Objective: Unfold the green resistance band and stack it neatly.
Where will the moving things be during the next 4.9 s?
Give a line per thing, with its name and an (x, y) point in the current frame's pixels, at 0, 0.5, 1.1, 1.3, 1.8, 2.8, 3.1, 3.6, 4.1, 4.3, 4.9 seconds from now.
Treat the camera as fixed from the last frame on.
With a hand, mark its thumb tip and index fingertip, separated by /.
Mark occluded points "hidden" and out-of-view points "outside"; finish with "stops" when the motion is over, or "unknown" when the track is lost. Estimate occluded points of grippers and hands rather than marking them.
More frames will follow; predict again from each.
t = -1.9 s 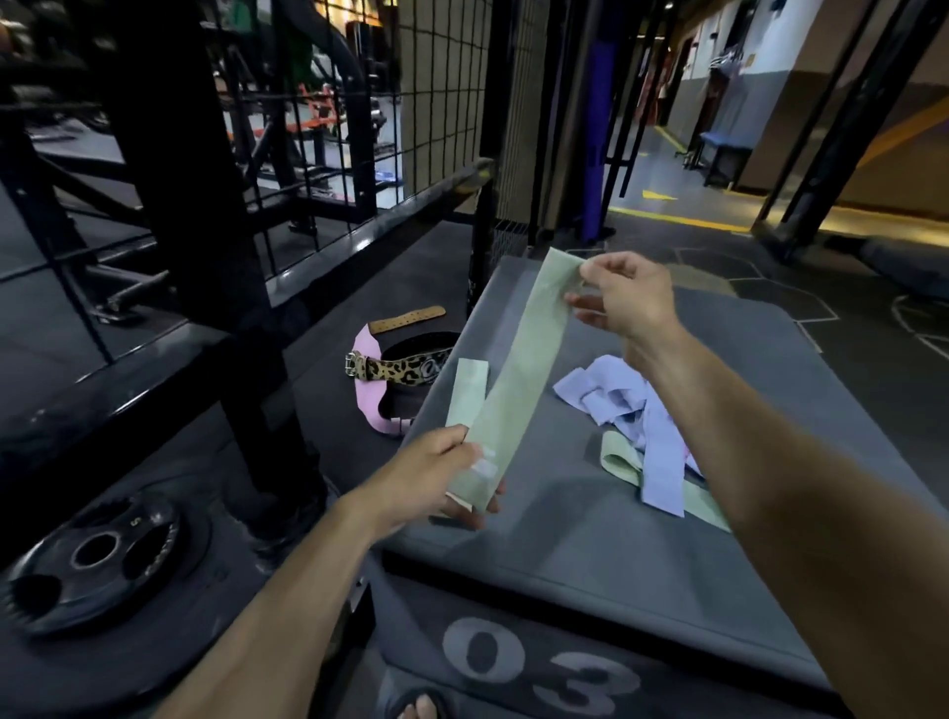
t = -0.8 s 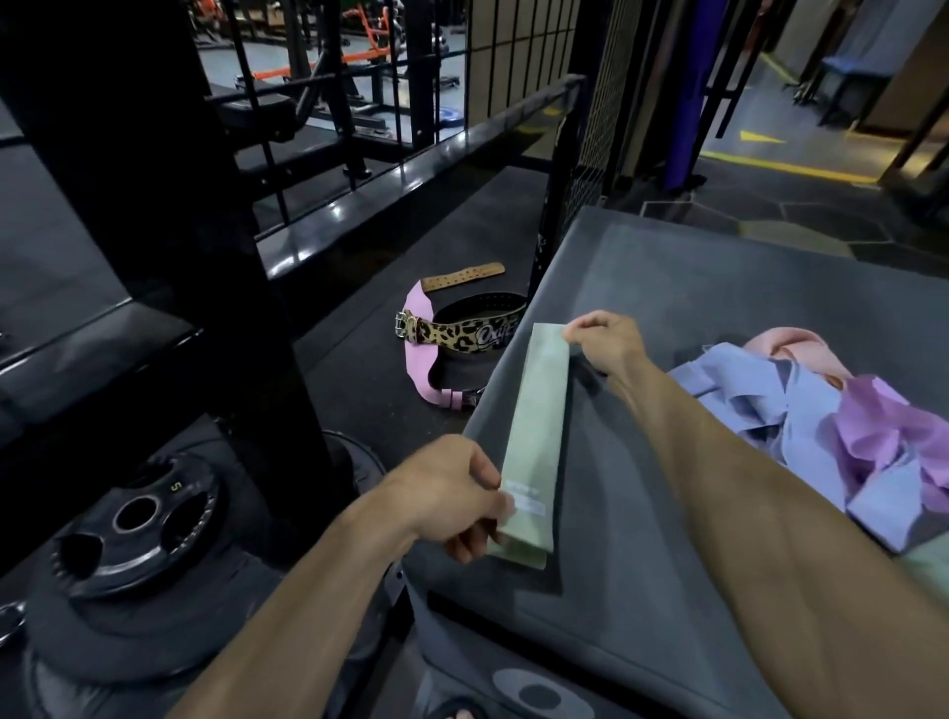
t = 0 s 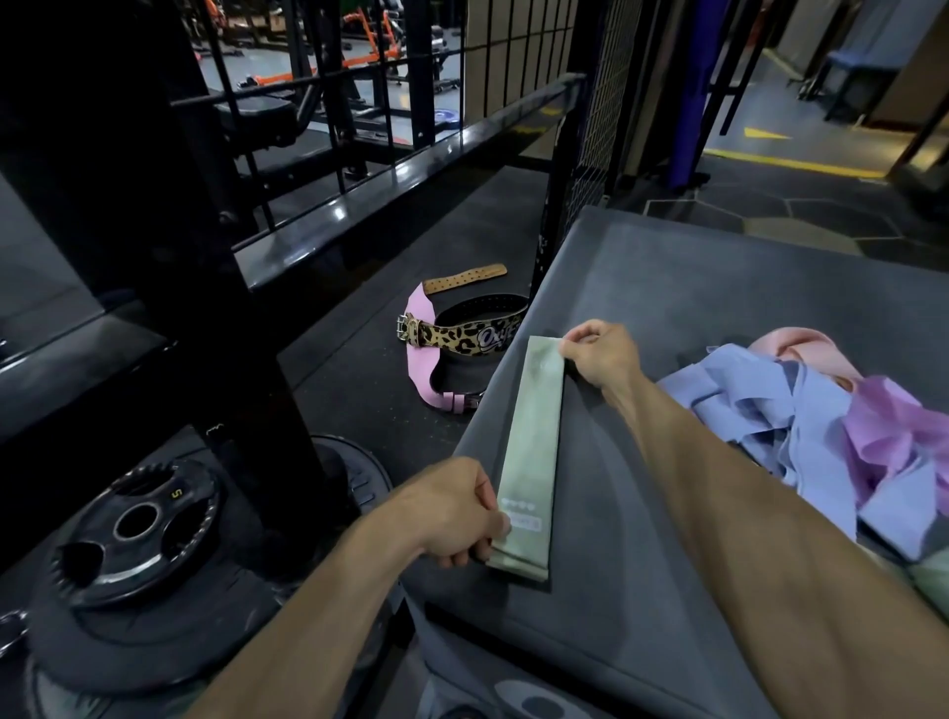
green resistance band: (805, 548) (805, 548) (805, 548) (805, 548) (805, 548) (805, 548) (805, 548) (805, 548) (805, 548) (805, 548) (876, 525)
left hand: (508, 520)/(491, 512) (581, 512)/(508, 458) (562, 509)/(507, 442) (557, 504)/(510, 447) (556, 499)/(508, 455) (560, 514)/(513, 456) (558, 512)/(513, 457) (558, 516)/(508, 456) (580, 480)/(517, 435) (656, 489)/(600, 445) (731, 525)/(683, 488)
right hand: (559, 348)/(563, 347) (522, 332)/(550, 332) (517, 343)/(546, 337) (521, 337)/(545, 332) (524, 340)/(549, 340) (525, 345)/(542, 338) (523, 340)/(542, 334) (527, 341)/(541, 336) (611, 364)/(617, 355) (741, 463)/(745, 451) (829, 477)/(804, 484)

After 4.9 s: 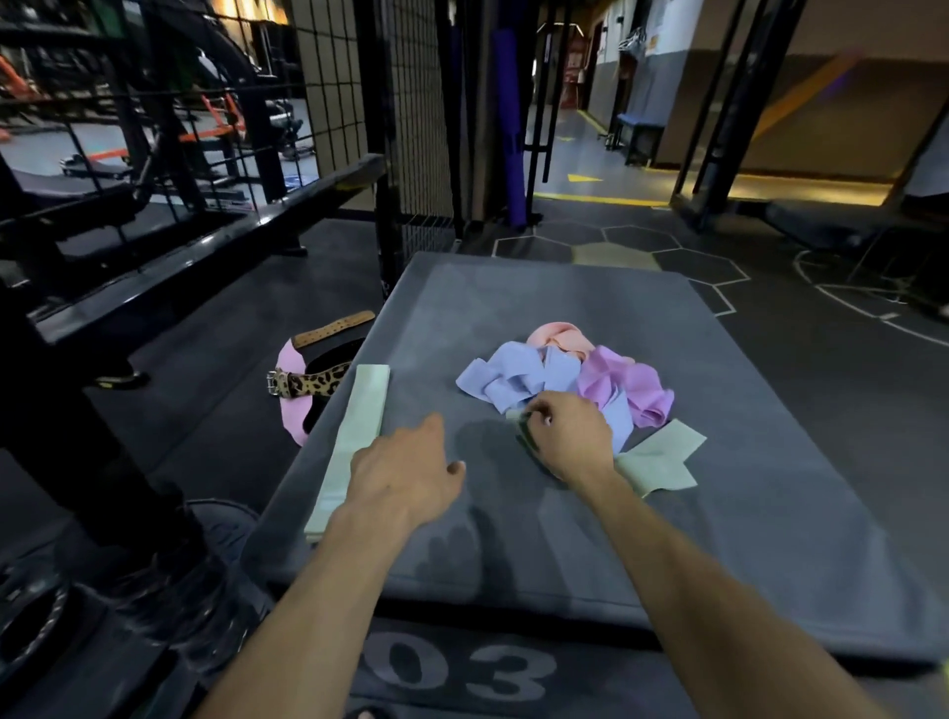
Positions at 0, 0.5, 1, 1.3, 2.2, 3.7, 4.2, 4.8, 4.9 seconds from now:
green resistance band: (523, 426) (552, 378) (529, 414) (477, 406) (457, 428) (468, 421) (389, 393) (355, 431) (355, 434)
left hand: (459, 451)/(432, 437) (515, 419)/(496, 393) (513, 436)/(523, 453) (430, 388)/(432, 383) (415, 351)/(431, 374) (434, 502)/(443, 506) (329, 450)/(330, 456) (324, 464)/(308, 480) (323, 461)/(305, 459)
right hand: (542, 413)/(534, 422) (597, 358)/(586, 354) (565, 365)/(558, 364) (569, 398)/(557, 402) (476, 350)/(469, 365) (515, 282)/(513, 286) (464, 299)/(463, 301) (382, 353)/(381, 349) (381, 359)/(380, 353)

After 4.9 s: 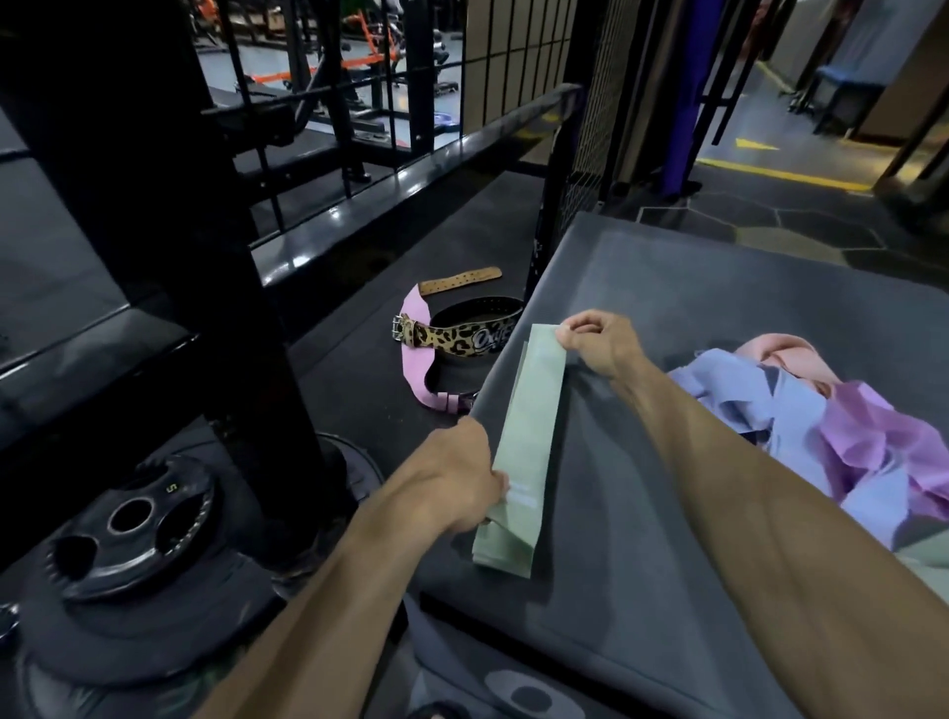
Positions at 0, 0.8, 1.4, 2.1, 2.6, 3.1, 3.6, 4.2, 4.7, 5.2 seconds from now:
green resistance band: (529, 434) (524, 448) (528, 446) (534, 442) (533, 440) (524, 454) (525, 449) (526, 449) (539, 442) (539, 442)
left hand: (505, 469)/(478, 457) (503, 482)/(480, 459) (552, 502)/(486, 464) (548, 518)/(493, 453) (547, 518)/(492, 456) (514, 494)/(488, 459) (497, 568)/(500, 523) (497, 569)/(499, 525) (681, 561)/(644, 519) (805, 636)/(767, 587)
right hand: (559, 342)/(563, 336) (546, 353)/(551, 352) (530, 331)/(552, 324) (511, 346)/(537, 333) (512, 345)/(537, 332) (507, 342)/(537, 331) (518, 352)/(537, 338) (517, 349)/(534, 337) (730, 446)/(724, 432) (936, 640)/(921, 544)

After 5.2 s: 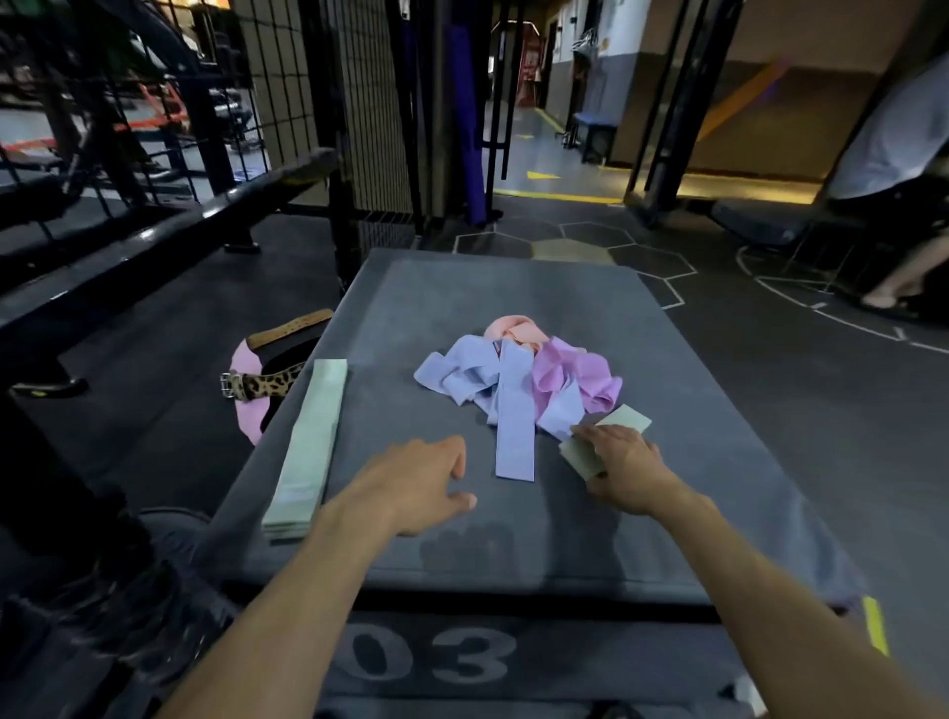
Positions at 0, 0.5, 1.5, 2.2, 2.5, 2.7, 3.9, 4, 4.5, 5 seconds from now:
green resistance band: (605, 437) (529, 421) (422, 428) (446, 426) (420, 411) (386, 398) (323, 438) (323, 440) (322, 447) (322, 448)
left hand: (474, 494)/(454, 474) (513, 441)/(490, 369) (399, 411)/(406, 426) (403, 496)/(407, 514) (345, 481)/(332, 501) (302, 462)/(293, 494) (282, 481)/(265, 492) (282, 485)/(266, 490) (279, 498)/(275, 509) (282, 467)/(256, 467)
right hand: (588, 481)/(578, 427) (557, 423)/(544, 385) (499, 365)/(473, 393) (519, 315)/(505, 316) (492, 304)/(484, 311) (452, 298)/(448, 307) (331, 355)/(327, 357) (330, 355)/(326, 356) (330, 362)/(327, 364) (329, 363)/(330, 365)

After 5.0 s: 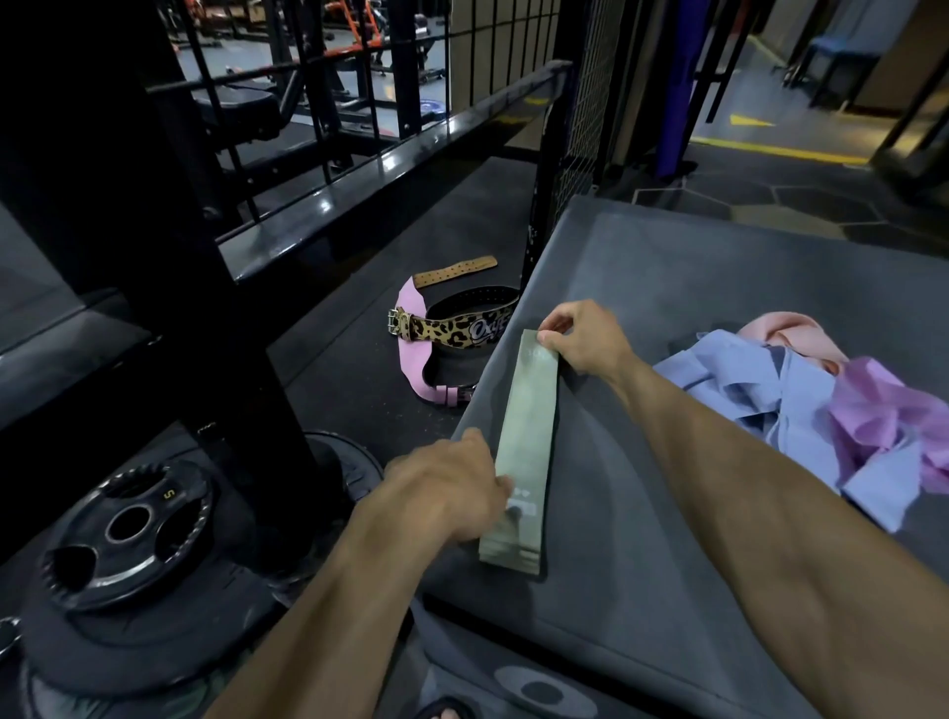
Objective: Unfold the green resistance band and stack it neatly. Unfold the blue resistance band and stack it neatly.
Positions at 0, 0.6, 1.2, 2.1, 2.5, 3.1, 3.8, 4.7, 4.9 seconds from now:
green resistance band: (528, 442) (531, 429) (531, 436) (534, 437) (543, 430) stops
blue resistance band: (804, 420) (804, 420) (804, 420) (804, 420) (804, 420) (804, 420) (847, 465) (761, 604) (791, 576)
left hand: (507, 475)/(471, 460) (557, 499)/(502, 429) (558, 496)/(504, 419) (552, 506)/(511, 435) (586, 512)/(514, 433) (716, 537)/(659, 471) (846, 454)/(846, 509) (810, 600)/(821, 592) (737, 563)/(736, 546)
right hand: (542, 337)/(542, 338) (531, 334)/(545, 313) (517, 389)/(531, 389) (524, 405)/(537, 388) (672, 462)/(664, 416) (830, 567)/(824, 549) (908, 575)/(897, 589) (846, 615)/(834, 612) (904, 600)/(910, 622)

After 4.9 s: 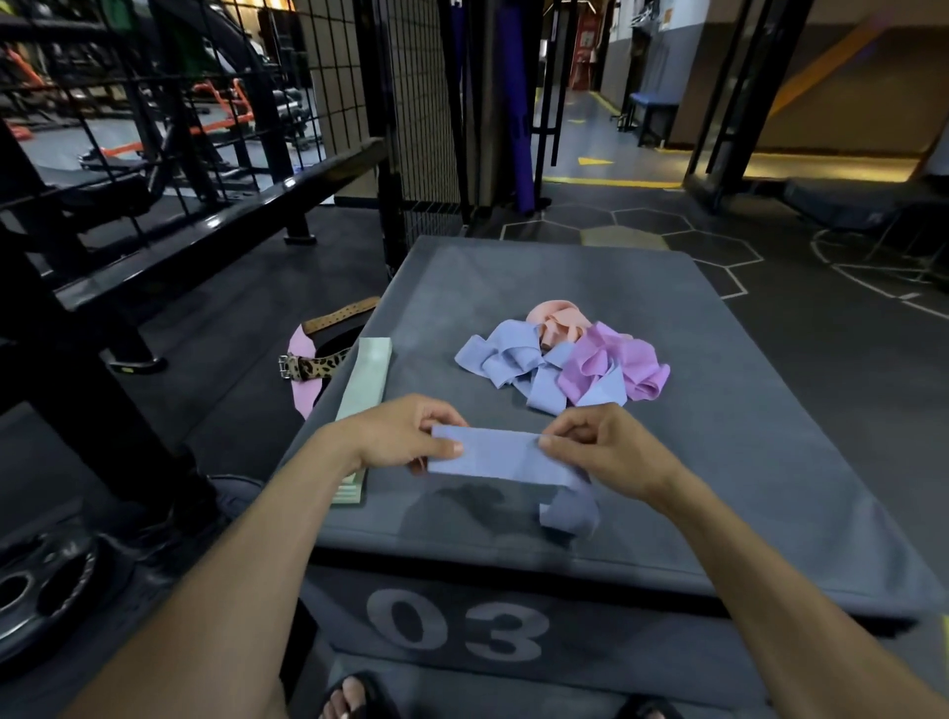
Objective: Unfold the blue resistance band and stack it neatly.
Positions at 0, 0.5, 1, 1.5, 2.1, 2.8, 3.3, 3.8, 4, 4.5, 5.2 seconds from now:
blue resistance band: (512, 457) (499, 438) (444, 427) (428, 406) (429, 400) (431, 392) (448, 397) stops
blue resistance band: (500, 350) (500, 350) (500, 350) (500, 350) (500, 350) (500, 350) (509, 345) (581, 299) (555, 338) (538, 350) (536, 396)
left hand: (462, 450)/(467, 442) (442, 351)/(447, 338) (381, 334)/(383, 331) (413, 329)/(416, 326) (435, 341)/(436, 341) (433, 336)/(434, 339) (484, 336)/(484, 333) (569, 269)/(569, 259) (572, 278)/(571, 267) (527, 332)/(515, 342) (536, 387)/(547, 396)
right hand: (541, 442)/(548, 455) (531, 475)/(534, 490) (491, 474)/(503, 493) (456, 483)/(458, 468) (438, 469)/(435, 468) (445, 459)/(439, 466) (490, 417)/(484, 421) (571, 368)/(577, 352) (580, 359)/(611, 319) (593, 336)/(585, 350) (581, 267)/(568, 258)

